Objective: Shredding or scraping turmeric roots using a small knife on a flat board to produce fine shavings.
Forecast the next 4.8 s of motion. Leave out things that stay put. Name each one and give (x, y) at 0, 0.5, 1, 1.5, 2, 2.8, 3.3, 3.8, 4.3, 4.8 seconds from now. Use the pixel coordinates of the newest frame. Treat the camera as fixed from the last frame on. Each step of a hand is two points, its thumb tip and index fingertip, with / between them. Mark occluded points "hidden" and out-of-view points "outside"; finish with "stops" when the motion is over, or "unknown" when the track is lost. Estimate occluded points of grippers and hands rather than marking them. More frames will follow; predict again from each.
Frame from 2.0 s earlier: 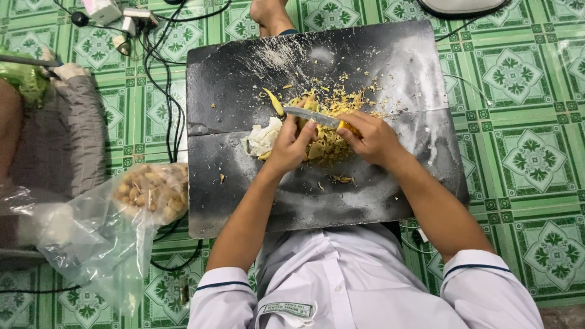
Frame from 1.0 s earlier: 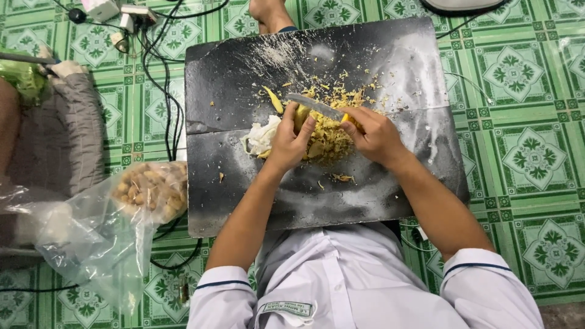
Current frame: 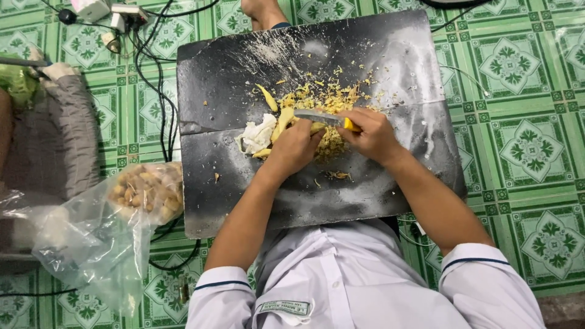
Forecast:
yellow turmeric root: (315, 127) (306, 124) (310, 134) (306, 132) (304, 128) stops
left hand: (322, 132)/(313, 127) (320, 127)/(314, 117) (323, 132)/(319, 129) (317, 128)/(314, 125) (313, 125)/(313, 123) (318, 128)/(310, 127) (310, 126)/(311, 123) (313, 128)/(312, 126) (317, 122)/(311, 124) (312, 120)/(317, 114)

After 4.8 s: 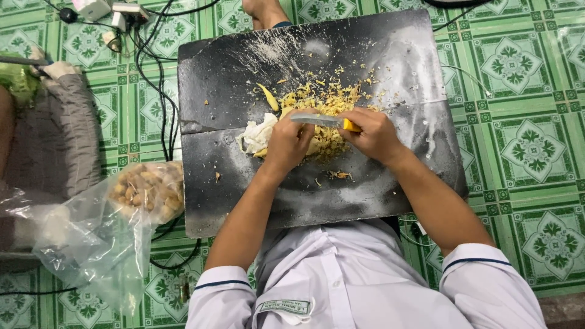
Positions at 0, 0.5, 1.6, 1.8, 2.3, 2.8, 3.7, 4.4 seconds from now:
left hand: (312, 117)/(317, 111) (313, 118)/(319, 110) (325, 123)/(315, 132) (326, 123)/(314, 134) (314, 123)/(314, 122) (315, 121)/(318, 116) stops
right hand: (335, 130)/(339, 117) (335, 131)/(338, 116) (334, 131)/(336, 118) (333, 131)/(335, 118) (333, 129)/(333, 113) (332, 133)/(325, 107) (337, 129)/(323, 111) (339, 122)/(327, 118)

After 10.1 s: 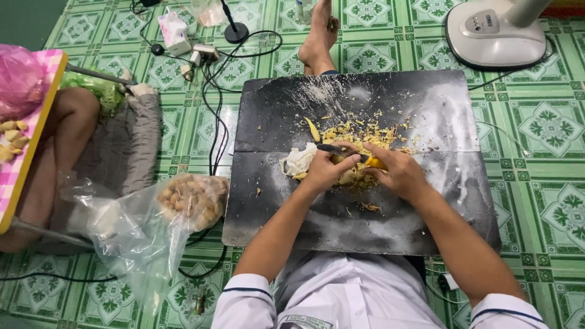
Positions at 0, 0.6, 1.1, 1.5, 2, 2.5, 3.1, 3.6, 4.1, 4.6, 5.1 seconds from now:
small knife with yellow handle: (358, 156) (358, 156) (360, 153) (361, 151) (359, 156) (360, 157) (370, 130) (357, 154) (358, 155) (362, 145) (362, 146)
yellow turmeric root: (337, 158) (340, 158) (340, 156) (339, 155) (340, 158) (341, 157) (337, 146) (339, 150) (341, 154) (341, 151) (333, 156)
left hand: (358, 160)/(356, 153) (358, 159)/(356, 152) (361, 159)/(350, 165) (361, 155)/(349, 161) (361, 156)/(356, 156) (361, 157)/(356, 156) (341, 152)/(341, 126) (344, 153)/(345, 133) (352, 160)/(350, 134) (356, 158)/(347, 138) (357, 157)/(348, 151)
right hand: (368, 171)/(367, 143) (365, 169)/(361, 146) (367, 168)/(364, 145) (366, 168)/(364, 145) (368, 160)/(364, 153) (365, 162)/(366, 148) (375, 153)/(374, 136) (365, 164)/(362, 143) (363, 165)/(361, 137) (368, 159)/(370, 136) (368, 159)/(372, 136)

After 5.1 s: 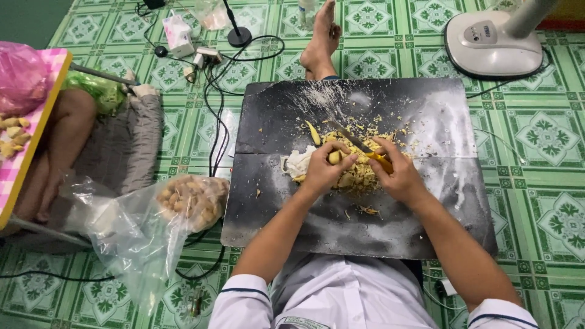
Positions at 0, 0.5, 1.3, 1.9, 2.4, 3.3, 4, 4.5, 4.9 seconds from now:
small knife with yellow handle: (364, 148) (367, 146) (359, 148) (365, 149) (354, 156) stops
yellow turmeric root: (335, 157) (346, 168) (337, 157) (340, 147) stops
left hand: (359, 159)/(350, 153) (359, 161)/(360, 142) (351, 155)/(351, 144) (344, 155)/(345, 132) (348, 160)/(349, 131) (345, 154)/(354, 148) (345, 153)/(356, 142) (349, 149)/(345, 172) (345, 154)/(355, 145)
right hand: (370, 162)/(373, 139) (375, 158)/(376, 138) (366, 162)/(373, 137) (369, 159)/(368, 144) (366, 165)/(365, 151) stops

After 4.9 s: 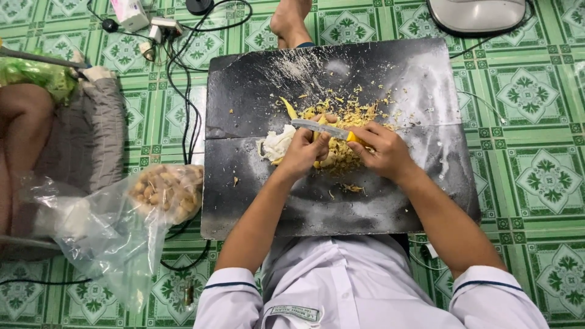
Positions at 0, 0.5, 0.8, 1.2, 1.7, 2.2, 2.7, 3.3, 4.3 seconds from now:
yellow turmeric root: (321, 128) (319, 132) (319, 130) (313, 121) (314, 124) (312, 125) (314, 130) (307, 126) (310, 130)
left hand: (327, 131)/(336, 121) (325, 126)/(328, 145) (328, 129)/(333, 133) (321, 123)/(328, 109) (324, 128)/(327, 110) (324, 125)/(325, 108) (332, 133)/(327, 112) (321, 123)/(317, 105) (331, 135)/(318, 110)

